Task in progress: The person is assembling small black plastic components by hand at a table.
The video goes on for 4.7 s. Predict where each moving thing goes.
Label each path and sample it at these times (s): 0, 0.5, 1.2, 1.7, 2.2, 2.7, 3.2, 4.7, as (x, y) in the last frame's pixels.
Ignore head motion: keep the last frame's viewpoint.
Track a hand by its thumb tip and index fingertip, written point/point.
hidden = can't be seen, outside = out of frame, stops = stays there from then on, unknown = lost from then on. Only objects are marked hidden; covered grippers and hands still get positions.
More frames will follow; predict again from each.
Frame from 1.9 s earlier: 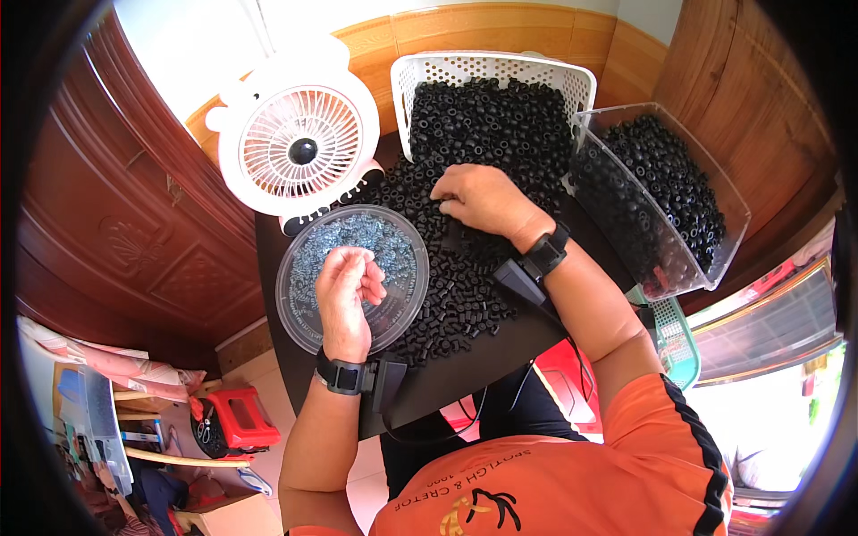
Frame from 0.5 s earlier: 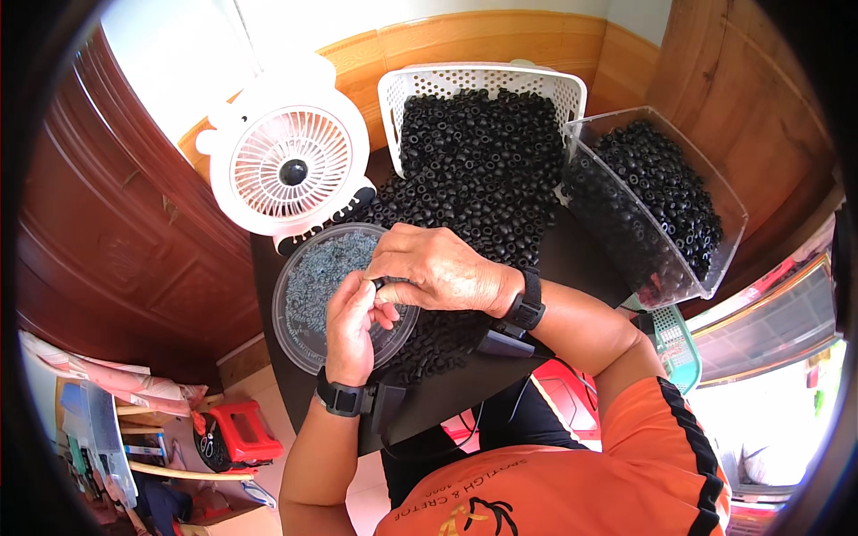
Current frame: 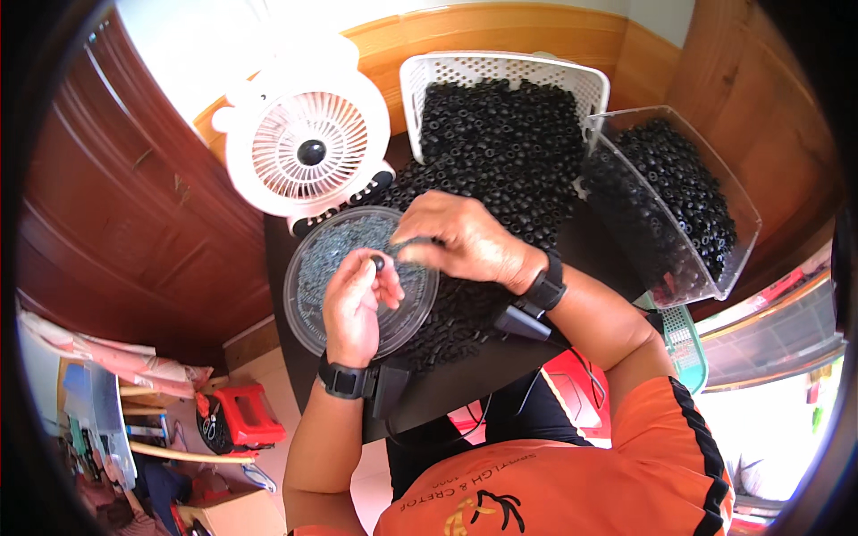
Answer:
black plastic ring cap: (377, 263) (388, 263) (382, 256) (322, 254) (362, 253) (393, 262) (371, 262) (395, 265)
left hand: (367, 261)/(387, 263) (378, 260)/(396, 258) (365, 256)/(382, 251) (310, 254)/(327, 256) (355, 253)/(369, 257) (387, 262)/(400, 263) (360, 262)/(379, 258) (386, 265)/(400, 265)
right hand: (407, 261)/(402, 243) (401, 276)/(382, 251) (403, 269)/(397, 253) (414, 292)/(418, 283) (400, 258)/(403, 252) (394, 244)/(391, 250) (400, 260)/(398, 239) (444, 213)/(434, 208)

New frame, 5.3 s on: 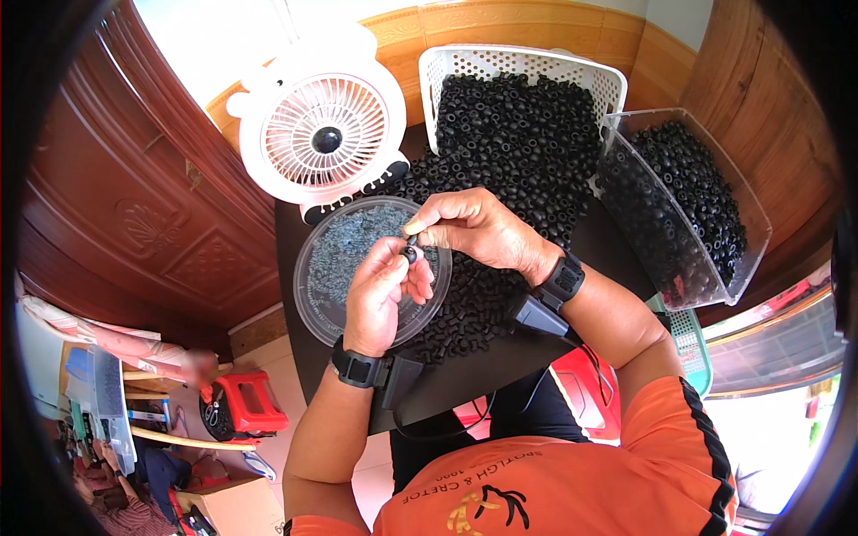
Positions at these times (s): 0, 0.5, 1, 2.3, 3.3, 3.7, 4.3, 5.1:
left hand: (399, 253)/(415, 253) (404, 255)/(418, 255) (402, 261)/(421, 251) (398, 255)/(416, 256) (392, 252)/(417, 256) (386, 254)/(414, 253) (392, 254)/(420, 265) (395, 262)/(426, 277)
right hand: (421, 240)/(409, 232) (422, 237)/(412, 234) (424, 233)/(421, 237) (411, 239)/(409, 242) (412, 279)/(411, 251) (413, 280)/(414, 251) (415, 282)/(412, 255) (415, 281)/(424, 254)

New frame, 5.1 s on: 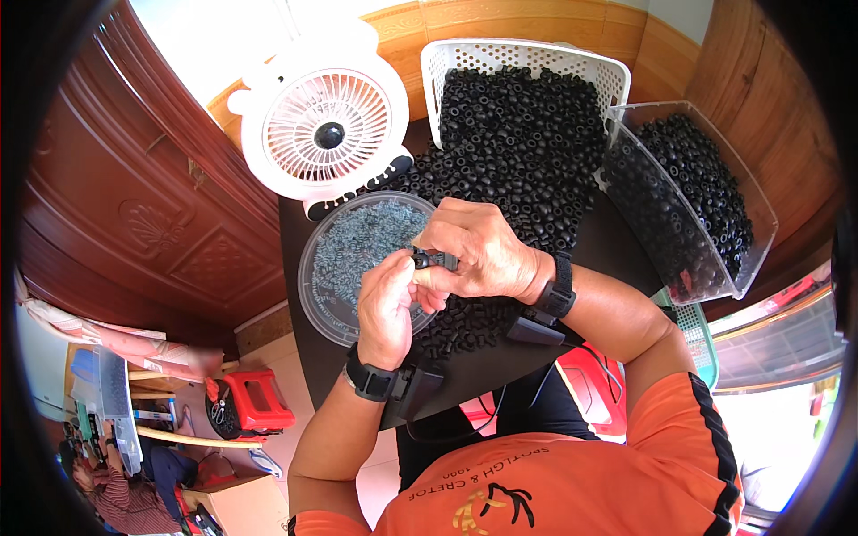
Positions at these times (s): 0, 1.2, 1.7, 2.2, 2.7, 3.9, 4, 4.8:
left hand: (401, 257)/(433, 272) (395, 250)/(426, 252) (398, 257)/(428, 265) (398, 253)/(421, 247) (401, 249)/(432, 253) (399, 257)/(424, 248) (400, 256)/(424, 248) (381, 253)/(413, 248)
right hand: (422, 276)/(430, 248) (416, 271)/(418, 235) (414, 278)/(420, 247) (421, 275)/(418, 246) (417, 274)/(421, 239) (416, 275)/(411, 241) (417, 276)/(413, 241) (630, 91)/(650, 82)

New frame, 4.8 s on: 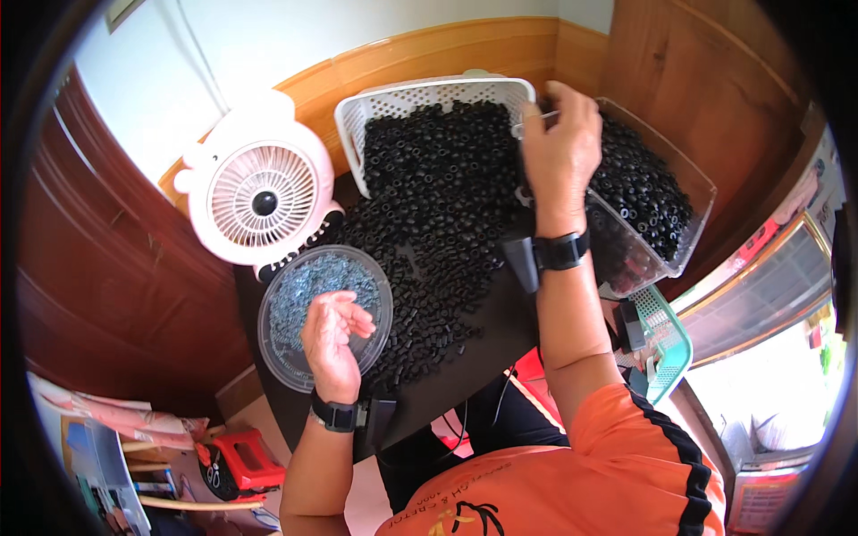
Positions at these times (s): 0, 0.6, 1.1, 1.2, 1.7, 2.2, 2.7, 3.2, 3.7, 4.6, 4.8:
black plastic ring cap: hidden hidden hidden hidden (354, 294) (346, 298) (288, 295) (306, 295) (309, 293) (335, 295) (314, 292)
left hand: (318, 306)/(347, 297) (308, 298)/(335, 294) (312, 296)/(337, 294) (315, 296)/(340, 294) (348, 296)/(358, 283) (335, 296)/(351, 289) (281, 298)/(294, 293) (299, 297)/(310, 294) (303, 294)/(314, 292) (326, 295)/(339, 290) (309, 296)/(322, 287)
right hand: (524, 107)/(543, 93) (403, 245)/(400, 241) (404, 247)/(397, 241) (402, 247)/(395, 240) (365, 303)/(346, 284) (358, 307)/(348, 291) (365, 313)/(363, 306) (367, 324)/(365, 319) (366, 311)/(358, 307) (348, 298)/(341, 292) (366, 249)/(367, 245)

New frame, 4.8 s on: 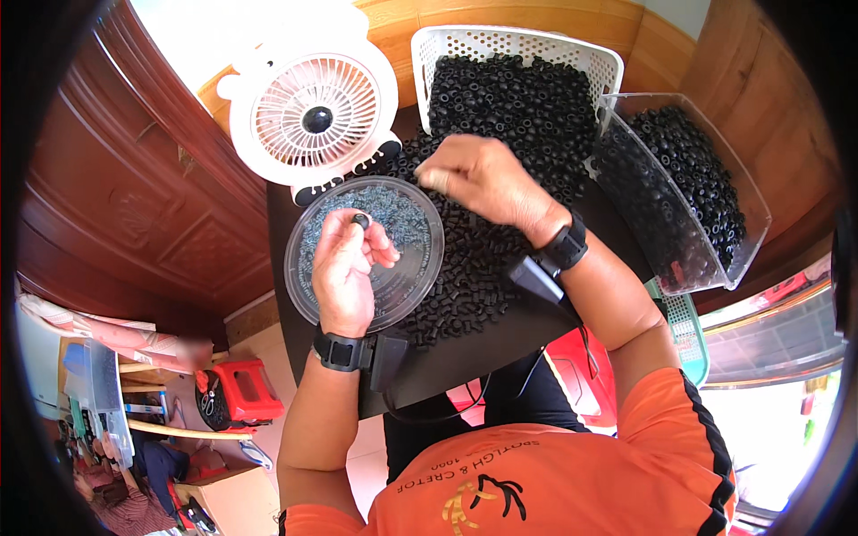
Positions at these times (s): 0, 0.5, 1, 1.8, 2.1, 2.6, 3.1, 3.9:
black plastic ring cap: (361, 221) (370, 225) (389, 230) (398, 236) (402, 235) (405, 238) (390, 232) (397, 233)
small black plastic insert: hidden hidden hidden (407, 212) (412, 221) (405, 228) (389, 224) hidden
left hand: (355, 224)/(370, 218) (361, 226)/(374, 222) (380, 231)/(391, 227) (390, 233)/(404, 234) (397, 235)/(406, 232) (401, 236)/(413, 237) (382, 234)/(399, 227) (379, 231)/(410, 231)
right hand: (428, 185)/(429, 180) (458, 186)/(453, 181) (433, 186)/(429, 182) (414, 215)/(401, 205) (416, 217)/(409, 216) (411, 229)/(408, 226) (401, 251)/(395, 220) (399, 257)/(393, 217)

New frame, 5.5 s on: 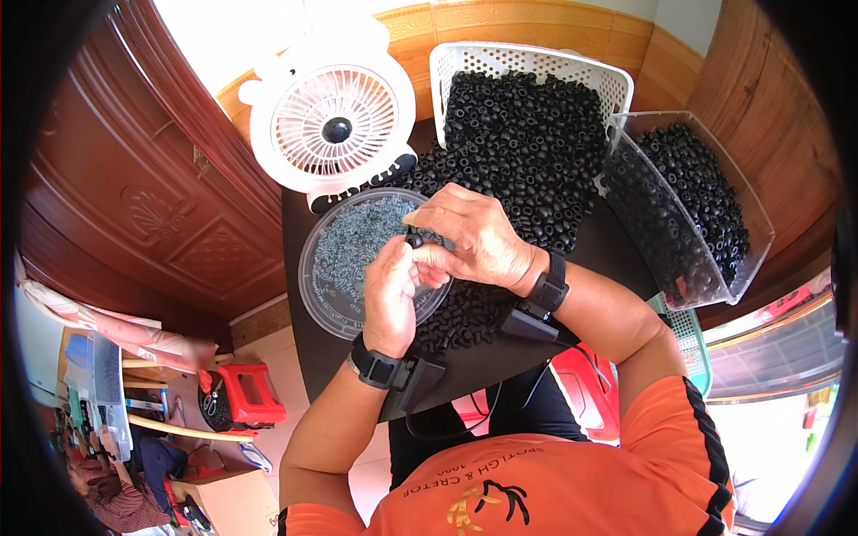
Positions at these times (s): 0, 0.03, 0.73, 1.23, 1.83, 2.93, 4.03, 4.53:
black plastic ring cap: (414, 241) (414, 241) (421, 261) hidden hidden hidden hidden hidden
black plastic ring cap: hidden hidden hidden hidden hidden (416, 251) (416, 246) (372, 230)
left hand: (399, 244)/(429, 244) (398, 244)/(429, 246) (399, 254)/(431, 259) (386, 245)/(416, 245) (391, 240)/(417, 246) (404, 239)/(424, 246) (401, 241)/(418, 242) (362, 231)/(377, 231)
right hand: (416, 261)/(409, 223) (417, 258)/(410, 221) (418, 277)/(417, 247) (564, 108)/(586, 92) (497, 174)/(497, 171) (424, 264)/(413, 239) (423, 257)/(414, 232) (430, 241)/(420, 227)

